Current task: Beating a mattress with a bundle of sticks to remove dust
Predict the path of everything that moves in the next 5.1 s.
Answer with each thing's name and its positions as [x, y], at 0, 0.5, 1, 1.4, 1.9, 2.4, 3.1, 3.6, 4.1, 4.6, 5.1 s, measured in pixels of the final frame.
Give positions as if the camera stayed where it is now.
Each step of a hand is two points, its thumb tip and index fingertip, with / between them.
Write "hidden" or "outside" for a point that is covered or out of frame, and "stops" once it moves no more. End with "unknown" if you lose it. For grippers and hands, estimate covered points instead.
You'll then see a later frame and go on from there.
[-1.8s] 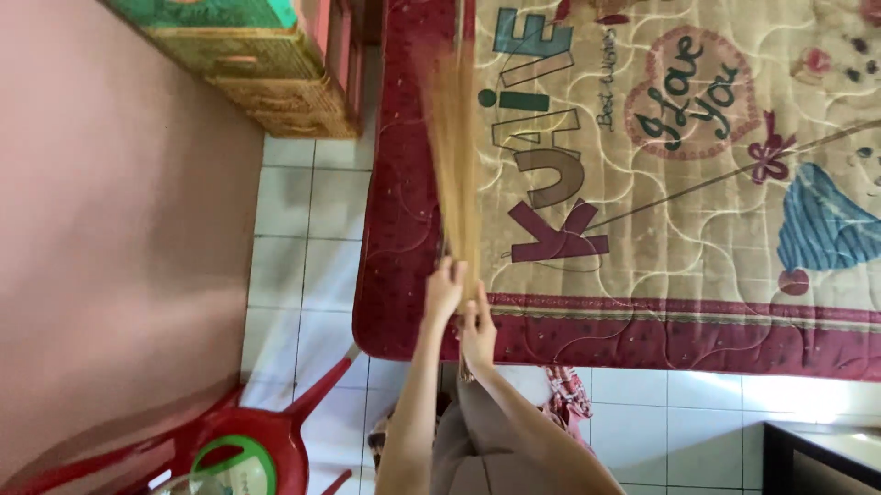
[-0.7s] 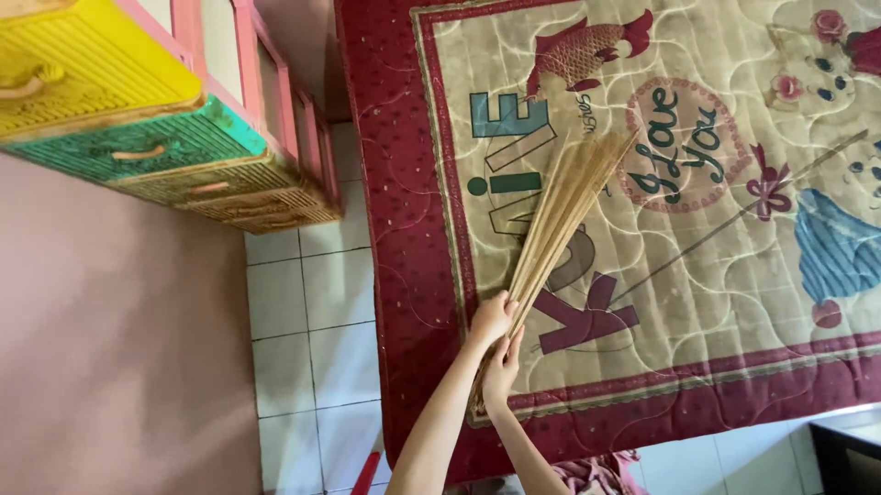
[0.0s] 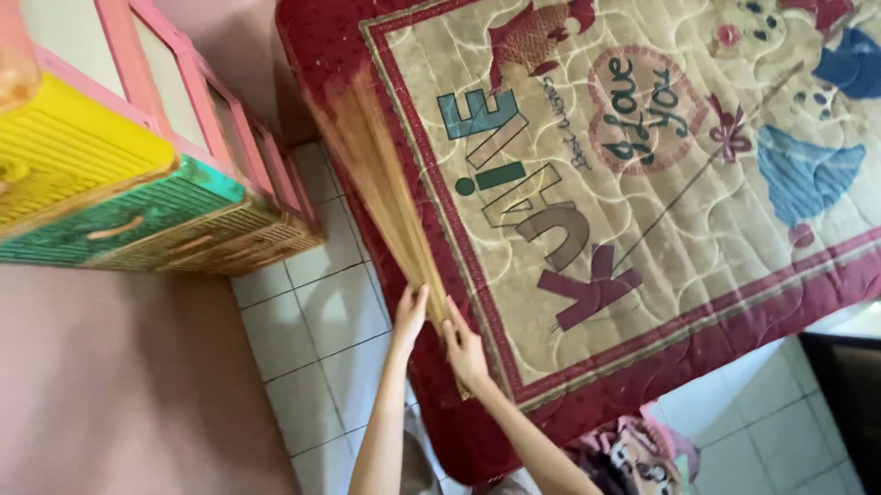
bundle of thin wooden sticks: [401, 227] [407, 197] [394, 189] [397, 194] [413, 196] [438, 204] [459, 206] [459, 207] [452, 209] [440, 205] [425, 186]
left hand: [423, 287]/[424, 281] [417, 234]/[429, 234] [396, 211]/[417, 207] [399, 209]/[419, 203] [413, 205]/[433, 204] [430, 206]/[454, 203] [449, 200]/[475, 196] [450, 200]/[476, 198] [442, 199]/[469, 194] [432, 197]/[455, 193] [424, 189]/[434, 196]
right hand: [445, 315]/[450, 292] [429, 307]/[435, 284] [418, 288]/[390, 295] [419, 291]/[395, 297] [433, 308]/[416, 305] [451, 320]/[434, 314] [467, 322]/[438, 327] [472, 323]/[435, 327] [458, 329]/[427, 324] [453, 330]/[428, 319] [439, 309]/[426, 308]

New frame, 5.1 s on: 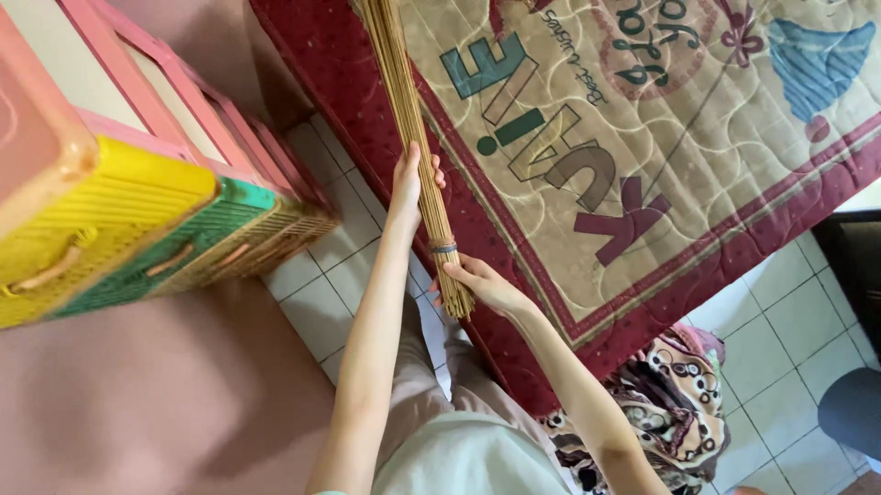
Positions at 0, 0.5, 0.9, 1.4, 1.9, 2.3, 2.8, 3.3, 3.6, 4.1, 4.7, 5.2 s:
bundle of thin wooden sticks: [413, 138] [436, 113] [492, 141] [342, 152] [391, 75] [336, 142] [434, 74] [338, 176] [454, 88] [357, 143] [350, 144] [515, 311]
left hand: [412, 141]/[424, 146] [438, 132]/[447, 139] [491, 197]/[474, 167] [387, 203]/[348, 185] [411, 141]/[390, 115] [388, 196]/[357, 181] [442, 149]/[423, 118] [369, 198]/[347, 191] [460, 138]/[434, 100] [386, 192]/[359, 173] [375, 208]/[353, 181] [467, 333]/[493, 304]
right hand: [449, 260]/[435, 261] [443, 233]/[447, 215] [472, 222]/[490, 206] [397, 235]/[399, 212] [408, 167]/[416, 145] [398, 219]/[399, 197] [431, 164]/[445, 143] [403, 237]/[399, 215] [451, 184]/[465, 167] [401, 222]/[406, 198] [373, 239]/[384, 218] [427, 340]/[449, 340]

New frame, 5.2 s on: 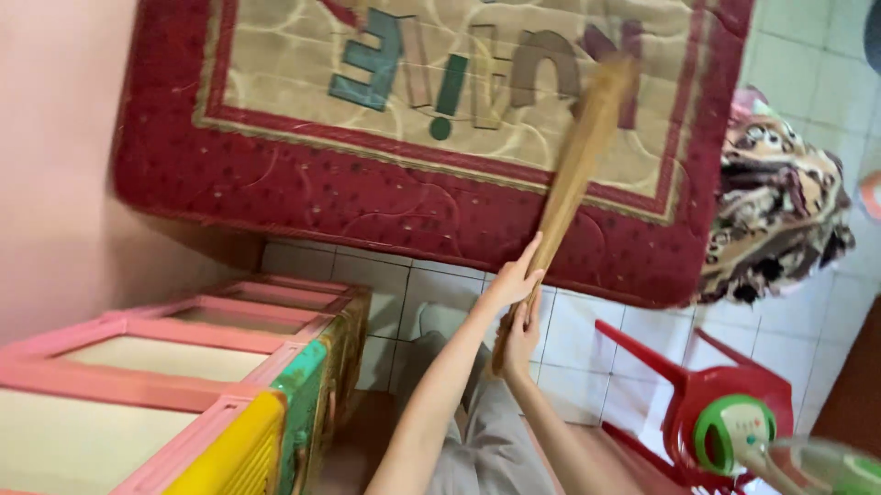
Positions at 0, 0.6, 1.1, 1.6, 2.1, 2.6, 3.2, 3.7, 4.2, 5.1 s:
bundle of thin wooden sticks: [557, 217] [480, 211] [676, 243] [592, 207] [541, 166] [678, 223] [323, 186] [571, 130] [390, 143] [471, 129]
left hand: [540, 271]/[537, 230] [502, 267]/[477, 240] [636, 289]/[644, 252] [590, 260]/[581, 231] [545, 231]/[535, 201] [653, 249]/[658, 214] [377, 216]/[337, 212] [563, 182]/[551, 140] [440, 203]/[410, 185] [503, 192]/[475, 167]
right hand: [515, 307]/[530, 289] [521, 306]/[521, 286] [626, 323]/[638, 305] [597, 302]/[596, 288] [564, 275]/[569, 251] [634, 280]/[642, 268] [410, 239]/[399, 220] [545, 222]/[556, 208] [468, 229]/[466, 209] [536, 221]/[530, 203]

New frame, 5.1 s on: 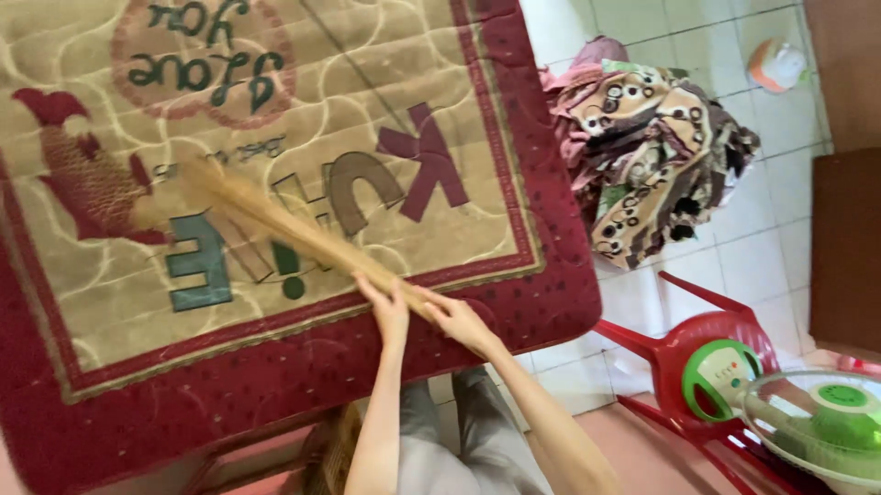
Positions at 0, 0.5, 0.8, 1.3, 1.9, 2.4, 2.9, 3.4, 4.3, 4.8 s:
bundle of thin wooden sticks: [328, 250] [509, 183] [310, 250] [514, 138] [196, 283] [360, 153] [148, 242] [393, 82] [300, 38] [408, 51]
left hand: [394, 281]/[356, 272] [513, 221]/[492, 185] [369, 271]/[331, 268] [524, 180]/[503, 145] [257, 297]/[223, 297] [396, 197]/[370, 181] [218, 260]/[188, 260] [407, 127]/[386, 102] [345, 85]/[316, 67] [430, 120]/[412, 84]
right hand: [425, 308]/[415, 289] [512, 270]/[518, 249] [408, 283]/[397, 265] [523, 220]/[526, 204] [285, 307]/[272, 286] [410, 229]/[409, 205] [255, 273]/[249, 252] [407, 165]/[418, 148] [368, 119]/[370, 98] [432, 170]/[442, 150]

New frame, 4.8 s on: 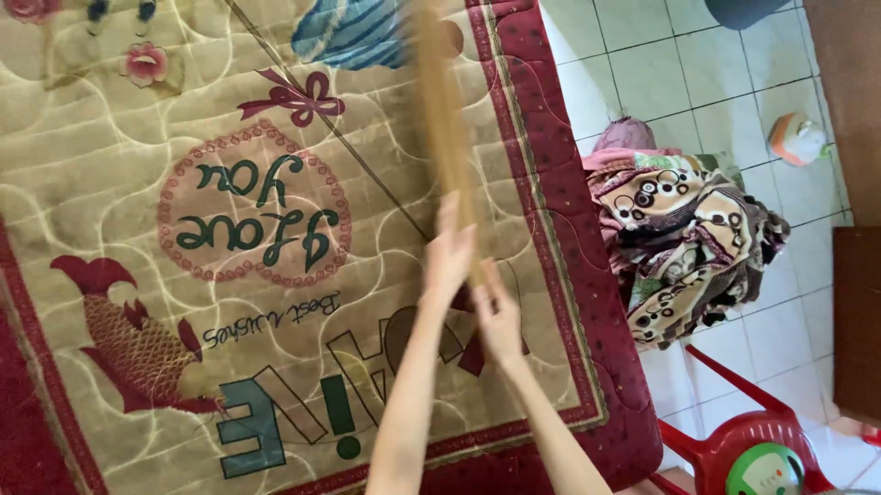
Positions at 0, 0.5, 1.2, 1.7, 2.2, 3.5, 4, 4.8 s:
bundle of thin wooden sticks: [452, 158] [380, 257] [336, 376] [603, 287] [378, 400] [511, 290] [454, 291] [529, 82]
left hand: [471, 228]/[453, 190] [426, 308]/[398, 284] [405, 394]/[370, 384] [599, 324]/[585, 293] [430, 416]/[396, 405] [564, 327]/[533, 319] [511, 289]/[474, 293] [554, 128]/[526, 114]
right hand: [476, 288]/[484, 261] [457, 356]/[457, 329] [457, 426]/[444, 396] [603, 382]/[607, 358] [488, 462]/[473, 433] [610, 354]/[599, 331] [571, 303]/[549, 284] [608, 155]/[599, 130]

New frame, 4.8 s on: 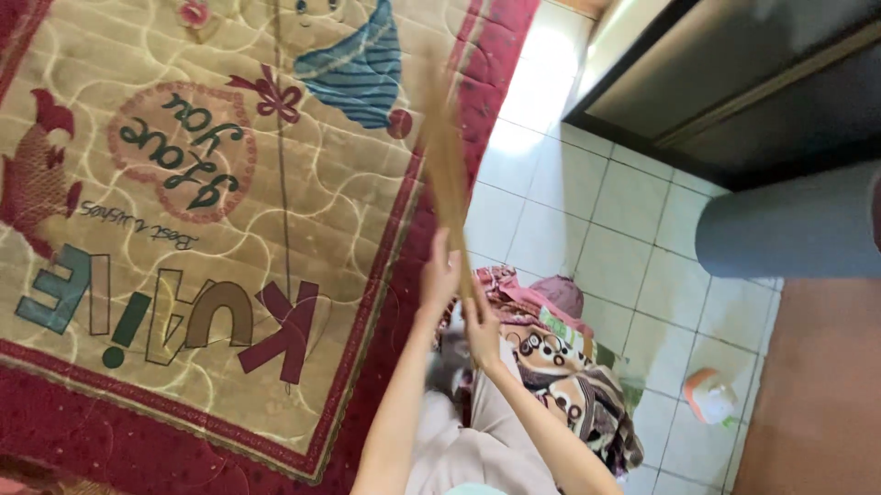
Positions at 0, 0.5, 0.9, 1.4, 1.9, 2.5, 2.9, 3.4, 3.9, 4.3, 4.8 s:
bundle of thin wooden sticks: [452, 206] [298, 254] [486, 113] [408, 90] [281, 301] [367, 25] outside [374, 137] outside [373, 134] [321, 37]
left hand: [457, 253]/[443, 229] [350, 270]/[324, 270] [500, 149]/[485, 132] [443, 131]/[423, 120] [323, 295]/[303, 313] [406, 69]/[385, 60] [475, 38]/[461, 22] [432, 158]/[407, 162] [567, 49]/[555, 32] [416, 148]/[391, 163] [372, 80]/[350, 85]
right hand: [475, 299]/[484, 276] [391, 274]/[379, 257] [515, 180]/[517, 167] [475, 167]/[470, 152] [356, 262]/[335, 258] [438, 77]/[436, 65] [491, 75]/[491, 63] [478, 147]/[464, 139] [583, 75]/[584, 64] [466, 124]/[449, 118] [420, 40]/[408, 34]

